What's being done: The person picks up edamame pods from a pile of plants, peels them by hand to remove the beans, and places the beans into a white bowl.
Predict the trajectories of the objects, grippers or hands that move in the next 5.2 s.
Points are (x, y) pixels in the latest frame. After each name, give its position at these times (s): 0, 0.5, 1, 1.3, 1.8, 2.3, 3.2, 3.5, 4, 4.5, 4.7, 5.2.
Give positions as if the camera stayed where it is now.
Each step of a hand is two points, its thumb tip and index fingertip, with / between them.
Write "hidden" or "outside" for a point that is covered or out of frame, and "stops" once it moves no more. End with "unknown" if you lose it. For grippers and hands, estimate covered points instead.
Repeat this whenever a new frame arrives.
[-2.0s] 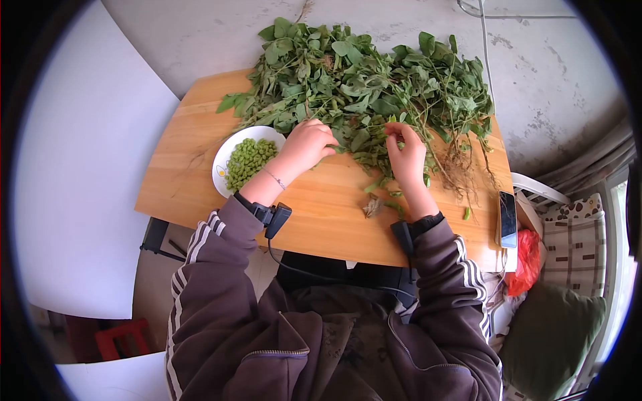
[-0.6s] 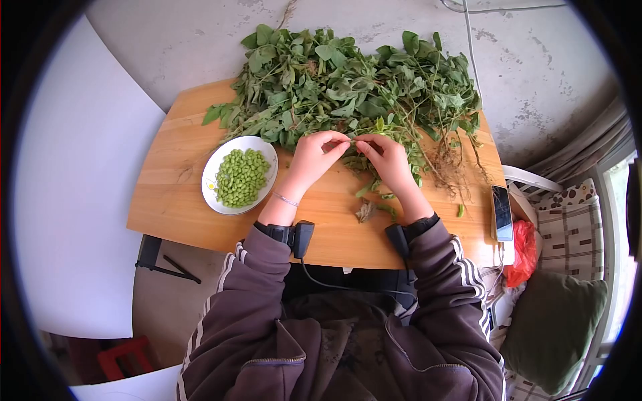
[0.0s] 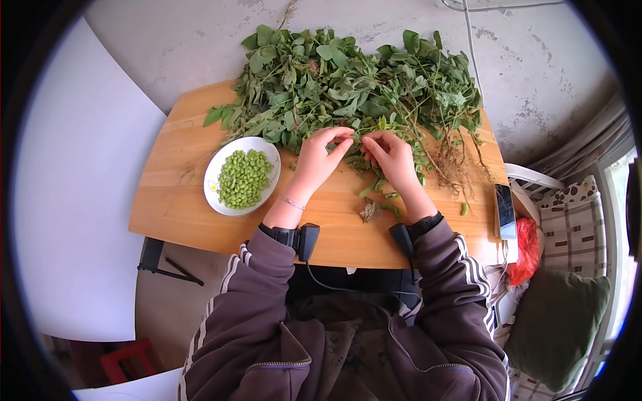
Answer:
green edamame pod: (357, 136) (356, 143) (355, 142) (355, 149) (354, 147) (354, 149) (350, 142) (354, 140) (392, 119) (359, 135) (357, 133) (358, 141)
left hand: (350, 142)/(350, 134) (350, 144)/(349, 139) (349, 145)/(350, 140) (351, 153)/(348, 151) (350, 151)/(345, 153) (351, 156)/(345, 156) (346, 142)/(349, 146) (348, 141)/(353, 145) (346, 144)/(349, 146) (357, 143)/(359, 136) (353, 139)/(353, 130) (356, 147)/(355, 138)
right hand: (365, 140)/(365, 140) (360, 147)/(361, 143) (361, 147)/(363, 140) (360, 155)/(360, 146) (362, 153)/(362, 145) (361, 154)/(361, 147) (358, 149)/(358, 141) (361, 143)/(361, 138) (393, 124)/(385, 119) (367, 139)/(364, 136) (363, 142)/(361, 137) (366, 142)/(362, 141)

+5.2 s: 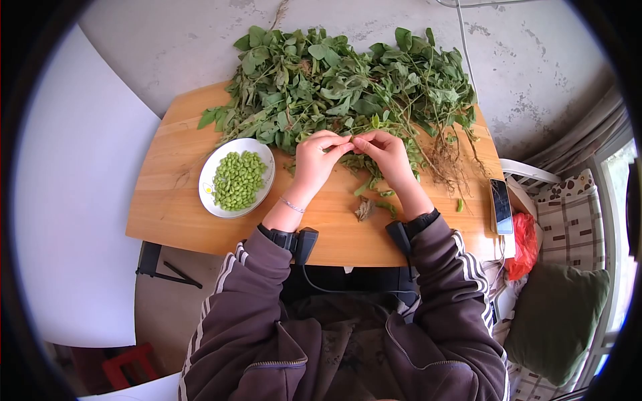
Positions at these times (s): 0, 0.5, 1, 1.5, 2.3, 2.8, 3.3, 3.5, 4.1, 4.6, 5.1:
right hand: (359, 141)/(355, 140) (359, 144)/(358, 141) (362, 147)/(364, 146) (364, 142)/(361, 142) (361, 145)/(360, 142) (361, 144)/(359, 136) (360, 139)/(360, 133) (363, 138)/(362, 130) (365, 134)/(358, 134) (377, 131)/(371, 135) (354, 146)/(358, 138)

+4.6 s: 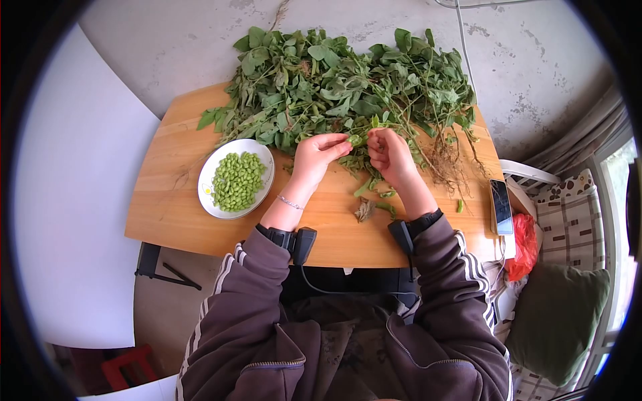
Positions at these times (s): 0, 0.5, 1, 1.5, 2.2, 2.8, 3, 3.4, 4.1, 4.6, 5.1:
green edamame pod: hidden hidden hidden hidden hidden hidden (324, 154) (329, 139) (352, 143) (353, 148) (354, 137)
left hand: (346, 142)/(347, 136) (345, 139)/(347, 138) (346, 143)/(348, 138) (346, 143)/(349, 138) (355, 148)/(351, 136) (293, 158)/(295, 156) (318, 153)/(319, 148) (328, 144)/(327, 138) (350, 152)/(350, 146) (351, 154)/(344, 152) (356, 147)/(357, 138)
right hand: (377, 131)/(371, 135) (354, 146)/(358, 139) (355, 144)/(358, 139) (356, 145)/(358, 141) (388, 127)/(384, 129) (373, 127)/(362, 135) (372, 128)/(362, 136) (368, 133)/(360, 140) (356, 139)/(363, 154) (356, 140)/(360, 158) (359, 134)/(364, 151)

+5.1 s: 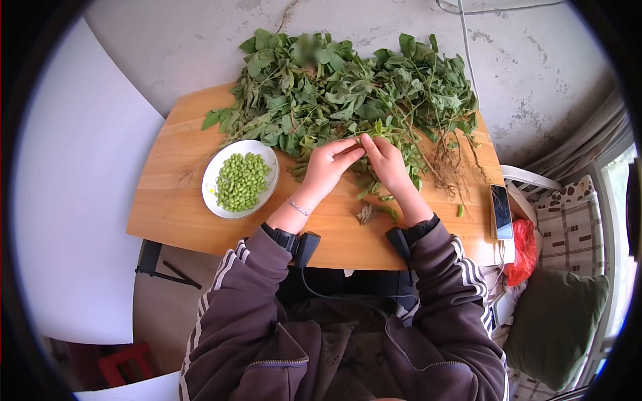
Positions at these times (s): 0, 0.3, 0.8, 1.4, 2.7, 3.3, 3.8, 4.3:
green edamame pod: (358, 140) (358, 140) (359, 150) (362, 154) (355, 149) (360, 157) hidden hidden
left hand: (360, 150)/(361, 142) (352, 150)/(354, 138) (354, 155)/(356, 146) (358, 160)/(359, 152) (355, 155)/(357, 146) (355, 163)/(357, 153) (357, 155)/(359, 157) (353, 154)/(358, 150)
right hand: (363, 138)/(367, 154) (364, 144)/(368, 145) (363, 156)/(368, 154) (366, 152)/(365, 161) (364, 148)/(368, 161) (362, 163)/(369, 164) (357, 163)/(368, 164) (357, 155)/(362, 161)

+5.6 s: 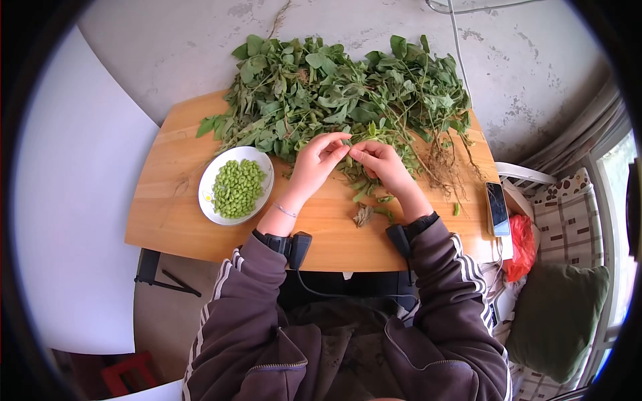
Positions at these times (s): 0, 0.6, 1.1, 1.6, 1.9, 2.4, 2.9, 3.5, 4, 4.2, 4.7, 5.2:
left hand: (346, 149)/(348, 145) (345, 153)/(346, 146) (344, 160)/(339, 160) (346, 158)/(337, 166) (342, 156)/(338, 167) (339, 150)/(337, 152) (343, 153)/(343, 147) (343, 149)/(343, 140) (344, 150)/(344, 147) stops
right hand: (353, 153)/(351, 155) (358, 143)/(356, 159) (352, 149)/(359, 161) (346, 155)/(351, 165) (347, 155)/(351, 162) (350, 156)/(353, 160) (359, 143)/(357, 142) (351, 155)/(357, 149) (349, 156)/(354, 155) stops

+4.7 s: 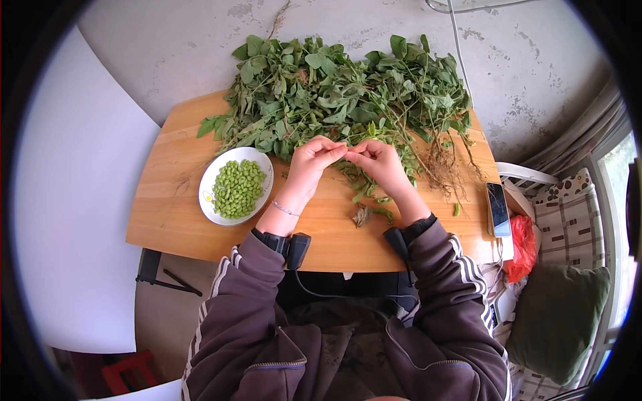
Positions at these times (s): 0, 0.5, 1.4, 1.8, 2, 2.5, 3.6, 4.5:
left hand: (341, 149)/(344, 145) (350, 157)/(345, 148) (349, 159)/(349, 148) (351, 159)/(351, 149) (351, 157)/(349, 150) (345, 150)/(348, 146) stops
right hand: (348, 154)/(351, 156) (355, 150)/(353, 158) (356, 154)/(359, 154) (357, 156)/(362, 156) (359, 155)/(364, 155) (355, 150)/(356, 153) (355, 151)/(356, 139) (361, 141)/(358, 143)

